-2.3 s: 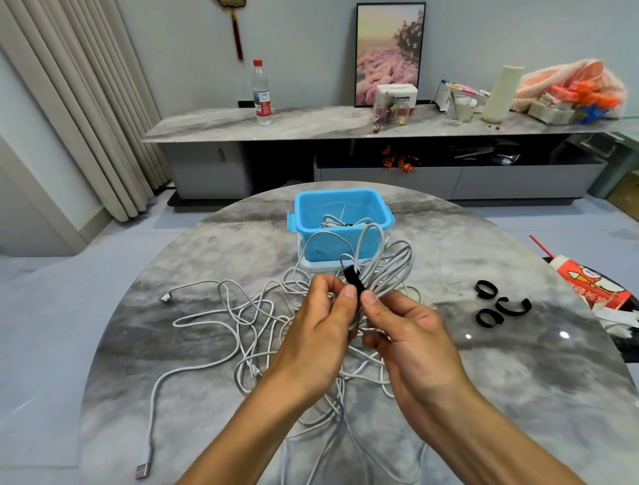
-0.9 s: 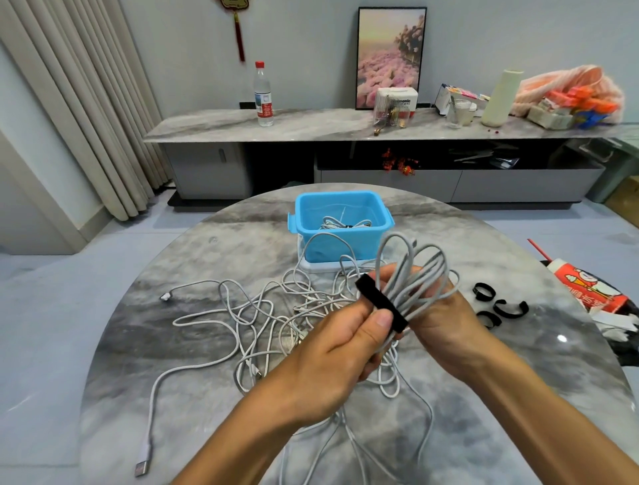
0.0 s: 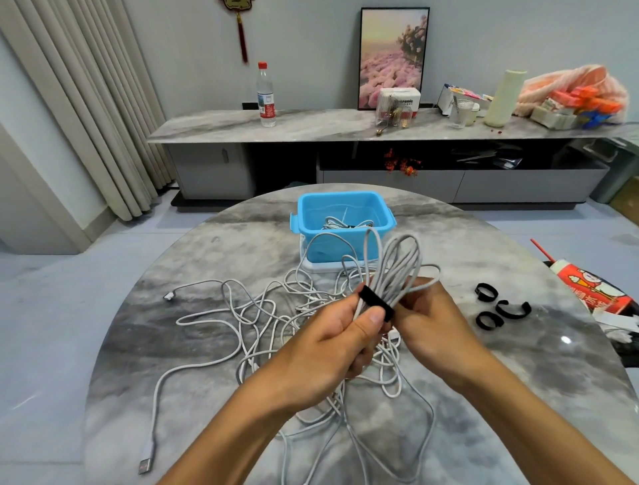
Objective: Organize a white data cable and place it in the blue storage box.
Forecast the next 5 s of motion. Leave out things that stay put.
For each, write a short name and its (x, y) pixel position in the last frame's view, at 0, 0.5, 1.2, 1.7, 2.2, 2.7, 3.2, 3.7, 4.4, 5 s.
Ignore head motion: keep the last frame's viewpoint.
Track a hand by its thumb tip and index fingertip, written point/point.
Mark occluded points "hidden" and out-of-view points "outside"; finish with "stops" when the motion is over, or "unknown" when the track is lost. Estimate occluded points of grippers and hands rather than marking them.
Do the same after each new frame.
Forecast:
coiled white data cable: (389, 280) (377, 280) (370, 266) (357, 267) (356, 268) (354, 282) (350, 274) (361, 270) (369, 276) (367, 273)
black velcro strap: (376, 302) (355, 294) (356, 285) (350, 284) (344, 284) (347, 294) (347, 290) (350, 290) (358, 296) (362, 296)
left hand: (382, 311)/(379, 328) (364, 306)/(359, 312) (355, 287)/(357, 284) (344, 278)/(352, 284) (346, 283)/(351, 294) (355, 298)/(366, 302) (352, 288)/(366, 292) (358, 299)/(374, 303) (367, 307)/(371, 308) (357, 300)/(365, 302)
right hand: (364, 299)/(356, 304) (368, 301)/(371, 327) (358, 301)/(354, 321) (363, 304)/(354, 311) (373, 308)/(353, 278) (375, 306)/(361, 294) (375, 303)/(368, 302) (362, 302)/(360, 297) (363, 309)/(367, 313) (371, 300)/(374, 312)

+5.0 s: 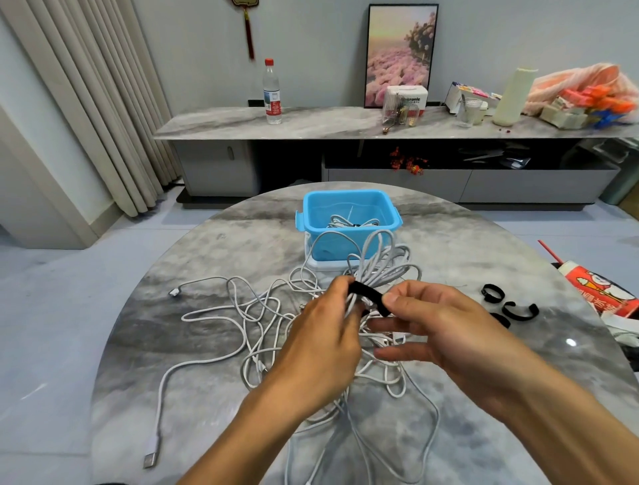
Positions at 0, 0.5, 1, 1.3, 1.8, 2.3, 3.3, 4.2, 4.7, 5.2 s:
coiled white data cable: (373, 272) (361, 265) (356, 268) (361, 273) (364, 287) (363, 276) (372, 273) (351, 268) (356, 274) (365, 269)
black velcro strap: (368, 295) (355, 288) (354, 286) (360, 291) (361, 302) (356, 301) (364, 297) (348, 278) (355, 299) (368, 289)
left hand: (363, 299)/(372, 301) (358, 295)/(372, 293) (345, 269)/(370, 286) (354, 276)/(381, 282) (359, 283)/(395, 291) (349, 273)/(351, 299) (368, 291)/(361, 302) (351, 277)/(355, 292) (354, 286)/(349, 301) (360, 285)/(362, 298)
right hand: (377, 299)/(380, 312) (368, 301)/(384, 301) (367, 295)/(387, 291) (369, 301)/(384, 291) (370, 309)/(359, 311) (362, 306)/(353, 309) (376, 311)/(363, 337) (355, 303)/(358, 301) (359, 322)/(369, 323) (390, 297)/(392, 300)

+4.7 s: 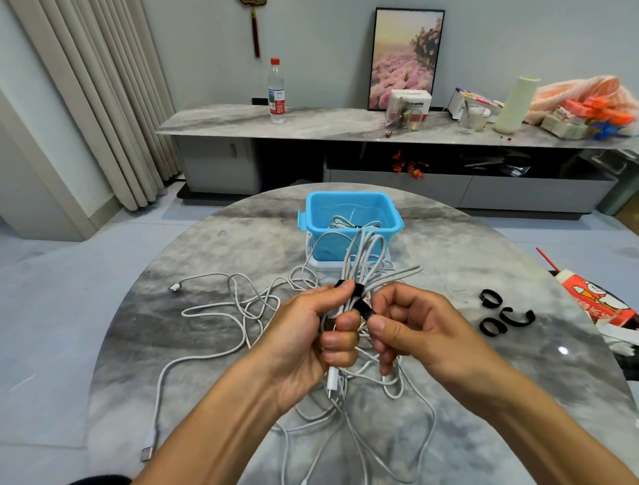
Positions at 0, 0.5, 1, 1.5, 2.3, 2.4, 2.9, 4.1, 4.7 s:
coiled white data cable: (361, 275) (370, 270) (369, 310) (379, 298) (398, 350) (396, 346) (403, 353) (388, 284) (338, 225)
black velcro strap: (359, 299) (373, 290) (374, 309) (369, 312) (396, 348) (398, 345) (406, 352) (409, 289) hidden
left hand: (359, 287)/(354, 301) (365, 286)/(367, 299) (374, 319)/(386, 322) (374, 321)/(373, 331) (392, 356)/(386, 336) (394, 353)/(390, 325) (400, 360)/(415, 280) (352, 298)/(344, 264) (335, 277)/(332, 265)
right hand: (363, 322)/(372, 324) (395, 299)/(397, 302) (384, 318)/(376, 292) (390, 330)/(388, 327) (393, 329)/(392, 324) (391, 327)/(393, 320) (392, 330)/(395, 328) (390, 293)/(396, 283) (339, 215)/(348, 237)

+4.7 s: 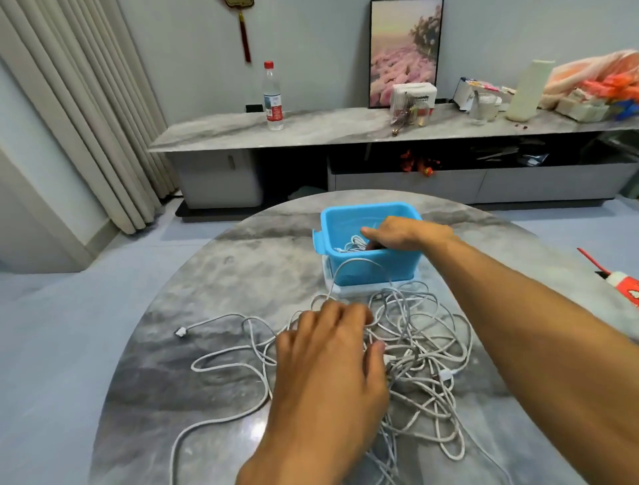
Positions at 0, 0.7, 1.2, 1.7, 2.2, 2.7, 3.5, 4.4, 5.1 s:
coiled white data cable: (359, 244) (377, 245) stops
long white data cable: hidden (381, 378) (450, 272) (424, 336) (452, 336) (467, 341) (425, 349) (480, 362) (478, 365)
left hand: (384, 333)/(376, 315) (345, 377)/(341, 304) (334, 309)/(356, 312) (423, 338)/(425, 333) (415, 326)/(453, 359) (449, 338)/(455, 398) (405, 323)/(419, 369) (467, 362)/(484, 422) (465, 356)/(478, 415)
right hand: (361, 233)/(371, 256) (379, 386)/(385, 389) (625, 235)/(572, 271) (436, 360)/(413, 314) (477, 319)/(460, 349) (502, 319)/(469, 324) (516, 382)/(527, 389) (504, 324)/(494, 324) (494, 321)/(510, 326)

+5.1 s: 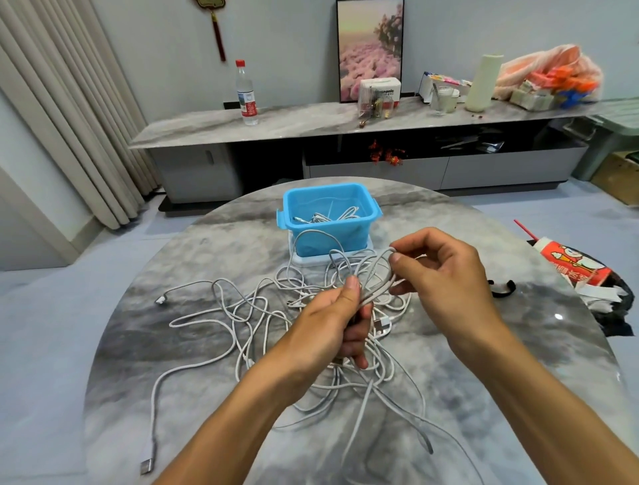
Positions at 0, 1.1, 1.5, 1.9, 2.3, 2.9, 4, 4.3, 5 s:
long white data cable: (371, 283) (260, 223) (123, 218) (117, 209) (248, 197) (364, 282) (377, 295) (369, 294) (330, 257)
left hand: (361, 276)/(368, 315) (252, 217)/(265, 239) (117, 214)/(134, 225) (125, 207)/(148, 221) (245, 201)/(264, 229) (363, 274)/(368, 309) (382, 288)/(402, 322) (377, 292)/(400, 323) (333, 262)/(347, 283)
right hand: (388, 254)/(392, 253) (320, 359)/(311, 356) (433, 251)/(423, 283) (462, 310)/(457, 282) (417, 275)/(386, 223) (388, 248)/(377, 265) (380, 242)/(378, 239) (367, 243)/(367, 238) (377, 229)/(371, 238)

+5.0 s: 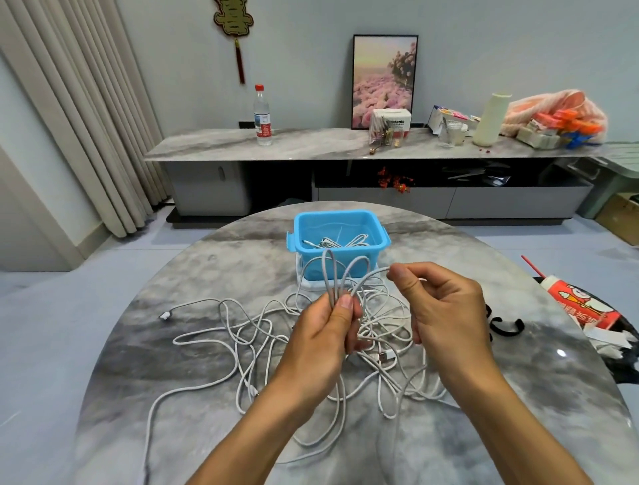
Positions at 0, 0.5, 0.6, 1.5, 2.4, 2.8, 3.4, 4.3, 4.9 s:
long white data cable: (344, 290) (363, 300) (366, 304) (375, 323) (346, 274) (237, 236) (372, 296) (364, 300) (398, 335)
left hand: (347, 295)/(361, 317) (365, 311)/(380, 332) (369, 311)/(384, 335) (386, 319)/(388, 355) (339, 278)/(348, 313) (239, 241)/(256, 271) (367, 309)/(360, 344) (361, 304)/(376, 336) (402, 333)/(397, 371)
right hand: (394, 266)/(387, 274) (388, 297)/(379, 301) (384, 296)/(379, 297) (387, 291)/(379, 309) (374, 282)/(342, 288) (396, 285)/(408, 309) (416, 270)/(397, 260) (386, 290)/(384, 281) (386, 267)/(381, 295)

